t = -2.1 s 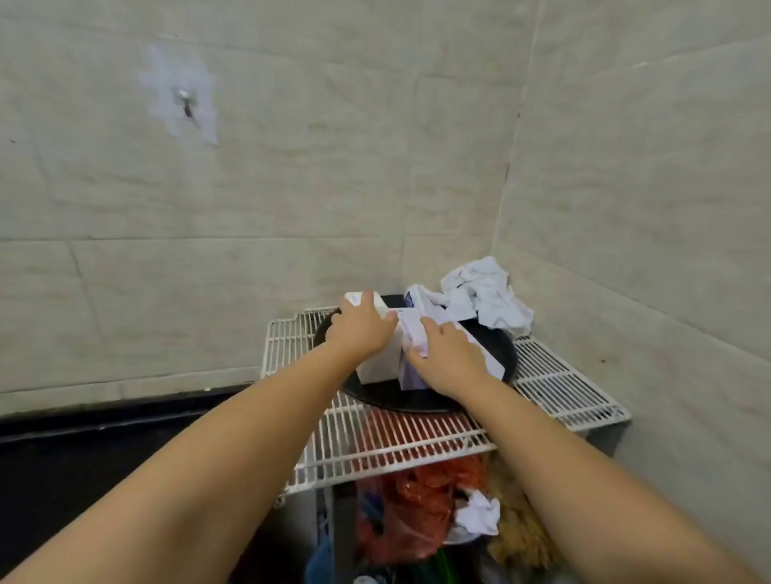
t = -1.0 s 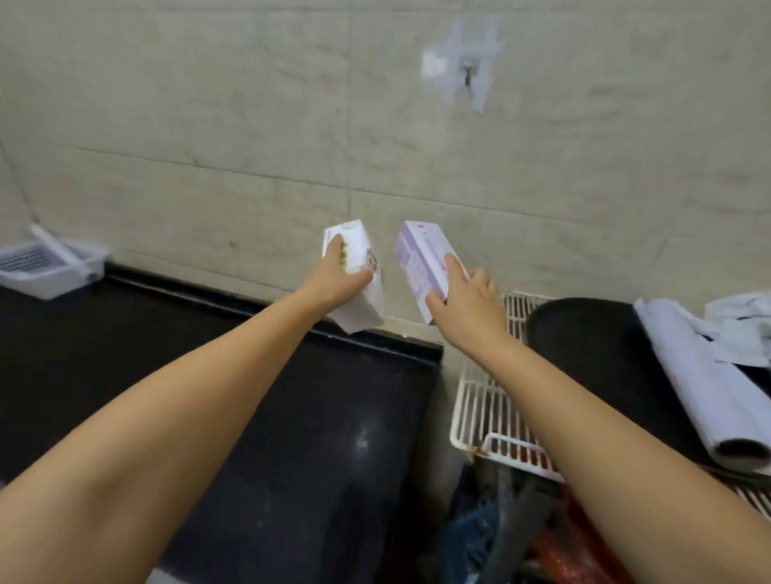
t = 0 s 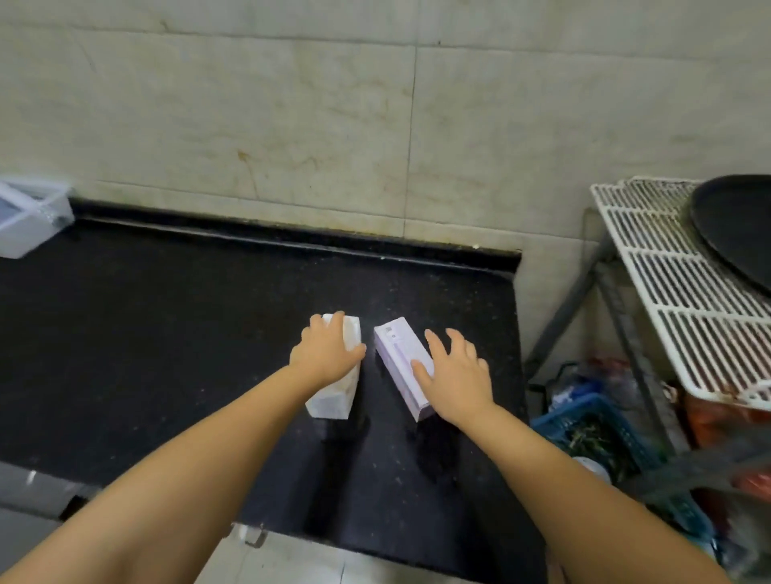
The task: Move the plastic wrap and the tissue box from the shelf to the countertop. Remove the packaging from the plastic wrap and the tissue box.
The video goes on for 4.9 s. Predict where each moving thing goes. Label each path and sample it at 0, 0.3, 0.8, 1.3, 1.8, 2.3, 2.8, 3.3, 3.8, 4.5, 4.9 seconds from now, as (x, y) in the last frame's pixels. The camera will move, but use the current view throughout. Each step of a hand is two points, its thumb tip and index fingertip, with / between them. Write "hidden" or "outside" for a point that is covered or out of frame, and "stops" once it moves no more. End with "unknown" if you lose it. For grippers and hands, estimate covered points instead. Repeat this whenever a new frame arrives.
purple and white cardboard box: (405, 365) (423, 356) (423, 356) (423, 356) (423, 356) (423, 356) (405, 347) (359, 301) outside outside outside
thick white plastic wrap roll: outside outside outside outside outside (494, 246) (487, 354) (424, 286) (53, 340) outside outside
printed white paper wrapper: outside outside outside outside outside (485, 232) (480, 343) (416, 276) (58, 323) outside outside
left hand: (362, 342)/(338, 313) (511, 227)/(500, 205) outside outside (754, 221)/(746, 196) (426, 291)/(418, 275) (443, 376)/(424, 338) (381, 322)/(366, 270) outside outside outside
right hand: (415, 358)/(431, 327) (575, 244)/(573, 245) outside outside outside (492, 267)/(510, 221) (496, 388)/(506, 341) (421, 317)/(437, 266) (77, 374)/(78, 309) outside outside

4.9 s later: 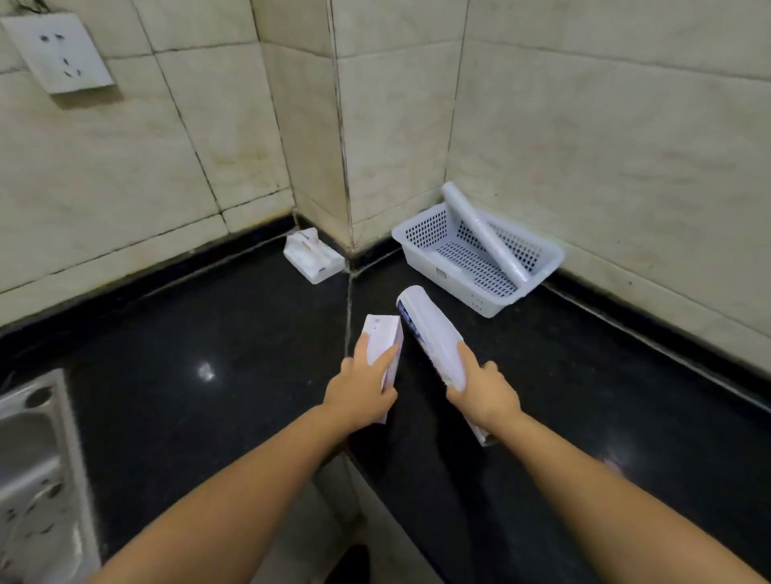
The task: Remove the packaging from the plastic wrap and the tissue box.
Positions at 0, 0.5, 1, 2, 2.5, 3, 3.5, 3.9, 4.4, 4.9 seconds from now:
purple and white cardboard box: (381, 355) (389, 348) (404, 316) (452, 301) (463, 300) (491, 302) (491, 314) (492, 283) (487, 293) (491, 297)
thick white plastic wrap roll: (442, 355) (437, 336) (443, 355) (455, 351) stops
printed white paper wrapper: (438, 347) (445, 350) (459, 377) (474, 381) stops
folded clear zip bags with blue strip: hidden hidden hidden hidden hidden hidden hidden (513, 261) (512, 274) (570, 295)
left hand: (390, 383)/(396, 342) (385, 379)/(394, 330) (408, 320)/(395, 289) (489, 313)/(493, 269) (493, 318)/(511, 263) (502, 307)/(515, 247) (503, 318)/(521, 256) (509, 288)/(516, 225) (509, 296)/(520, 238) (514, 304)/(535, 249)
right hand: (447, 385)/(462, 337) (442, 379)/(470, 353) (455, 344)/(482, 337) (486, 290)/(484, 267) (511, 298)/(503, 266) (525, 282)/(535, 223) (537, 256)/(542, 241) (561, 259)/(538, 268) (524, 282)/(517, 256) (528, 284)/(545, 289)

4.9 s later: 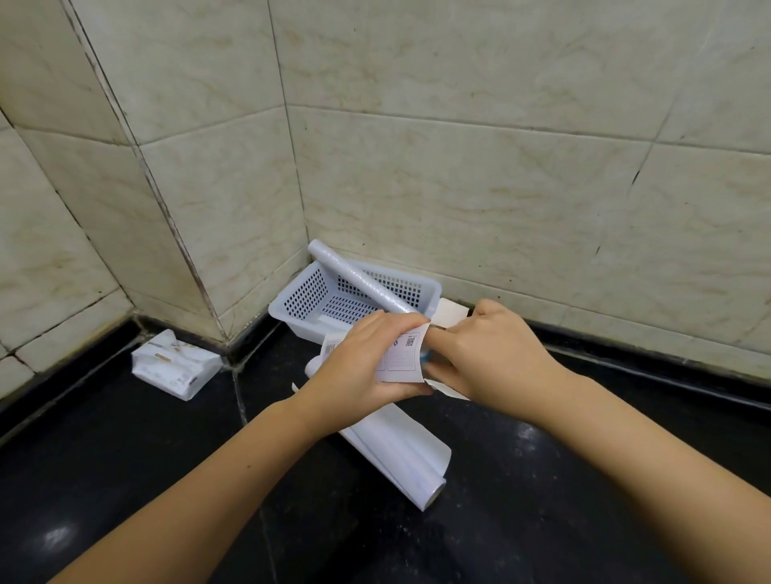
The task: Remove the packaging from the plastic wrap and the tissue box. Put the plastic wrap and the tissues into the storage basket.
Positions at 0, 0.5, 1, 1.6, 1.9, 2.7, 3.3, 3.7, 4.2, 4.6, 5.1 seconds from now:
purple and white cardboard box: (395, 354) (455, 371) (499, 490) (508, 493) stops
thick white plastic wrap roll: (382, 446) (382, 446) (382, 446) (361, 408) (346, 408) (367, 349) (463, 350) (641, 330) (497, 302) (342, 270) (347, 281)
printed white paper wrapper: (406, 443) (406, 443) (406, 443) (406, 443) (406, 443) (371, 428) (383, 408) (556, 379) (541, 438) stops
folded clear zip bags with blue strip: (474, 357) (521, 355) (579, 356) (374, 303) (370, 328) stops
left hand: (431, 386)/(431, 324) (483, 392)/(480, 343) (540, 515)/(556, 471) (345, 422)/(373, 396) (339, 419)/(361, 401) (360, 360)/(378, 330) (363, 434)/(370, 425) (517, 406)/(540, 400) (458, 386)/(466, 382) (346, 364)/(348, 347) (350, 347)/(352, 337)
right hand: (437, 359)/(454, 362) (543, 351)/(533, 358) (630, 356)/(617, 343) (397, 305)/(397, 303) (393, 327)/(416, 317) (379, 392)/(374, 350) (457, 374)/(463, 357) (622, 361)/(641, 326) (486, 325)/(498, 300) (352, 292)/(361, 269) (371, 289)/(382, 271)

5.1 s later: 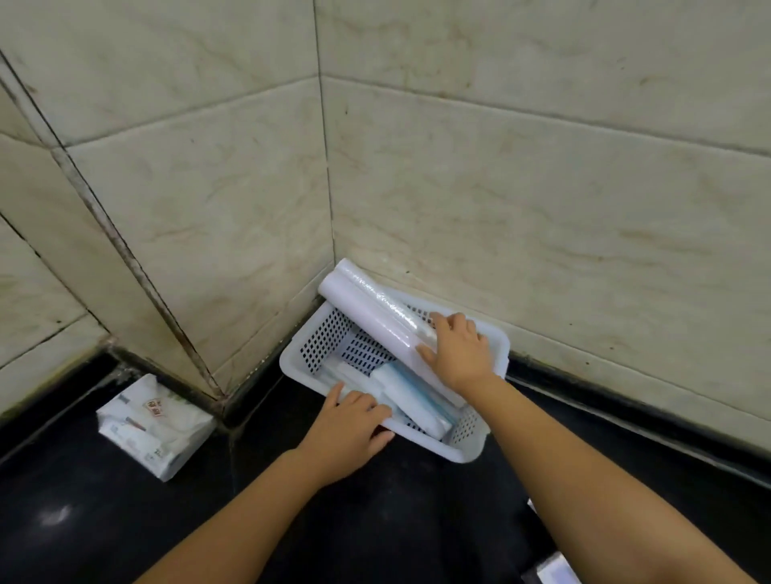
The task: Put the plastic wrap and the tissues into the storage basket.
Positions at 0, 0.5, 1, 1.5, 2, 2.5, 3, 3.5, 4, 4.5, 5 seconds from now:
white tissue pack with green and orange logo: hidden outside outside outside outside outside outside (126, 474) (47, 453) (60, 453) (46, 447)
thick white plastic wrap roll: (388, 331) (402, 343) stops
left hand: (389, 431)/(390, 410) (677, 475)/(666, 436) outside outside outside outside outside outside outside outside outside
right hand: (419, 342)/(433, 314) (760, 527)/(768, 483) outside outside outside outside outside (120, 537)/(96, 456) (66, 456)/outside (87, 471)/(33, 441) (44, 469)/outside

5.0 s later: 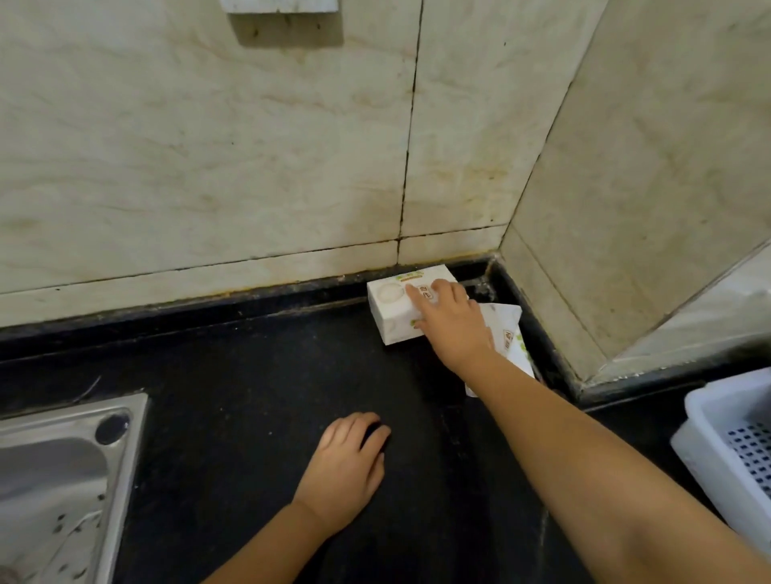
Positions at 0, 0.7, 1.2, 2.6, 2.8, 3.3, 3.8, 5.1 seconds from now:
opened soft white tissue pack: (504, 344) (489, 351) (433, 254) (422, 278) stops
left hand: (380, 466)/(385, 438) (380, 461)/(384, 435) (380, 460)/(384, 433) (401, 439)/(407, 403) (481, 456)/(489, 414) outside outside (749, 522)/(738, 504)
right hand: (420, 324)/(413, 281) (511, 364)/(514, 354) (469, 260)/(460, 249) (485, 362)/(496, 326) (586, 468)/(602, 420) unknown

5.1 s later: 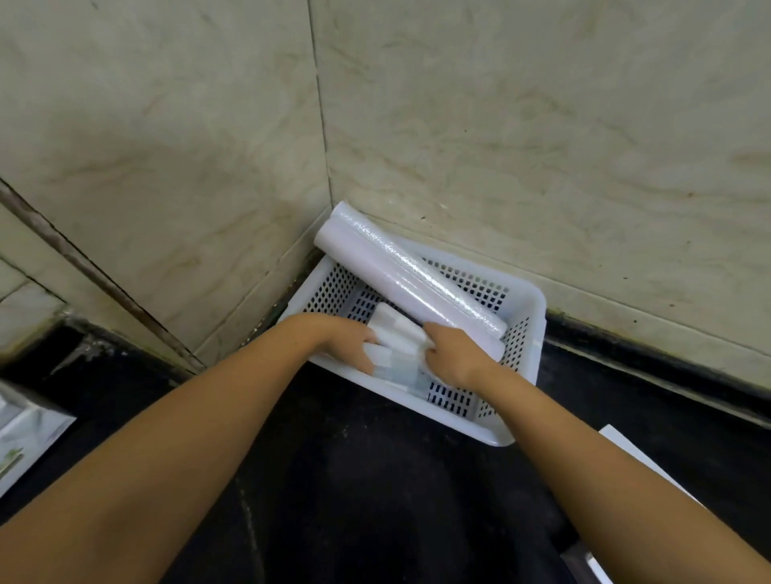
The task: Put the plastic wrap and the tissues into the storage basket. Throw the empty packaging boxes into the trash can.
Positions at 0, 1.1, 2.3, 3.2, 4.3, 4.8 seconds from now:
purple and white cardboard box: (590, 566) (590, 566) (590, 566) (590, 566) (605, 560) outside
thick white plastic wrap roll: (404, 289) (404, 289) (420, 230) (417, 264) (460, 315) (460, 315)
printed white paper wrapper: (644, 460) (644, 460) (644, 460) (644, 460) outside hidden
folded clear zip bags with blue strip: (400, 330) (399, 370) (391, 362) stops
thin shiny plastic wrap roll: (424, 271) (424, 271) (410, 270) (406, 298) (443, 344) (443, 344)
small bundle of clear plastic bags: (395, 365) (376, 354) (413, 331) stops
left hand: (374, 372)/(374, 357) (377, 364)/(374, 355) (404, 284)/(426, 260) (388, 303)/(417, 273) outside/(612, 564) outside
right hand: (433, 345)/(420, 337) (387, 338)/(391, 351) (443, 274)/(447, 230) (460, 298)/(457, 259) outside outside

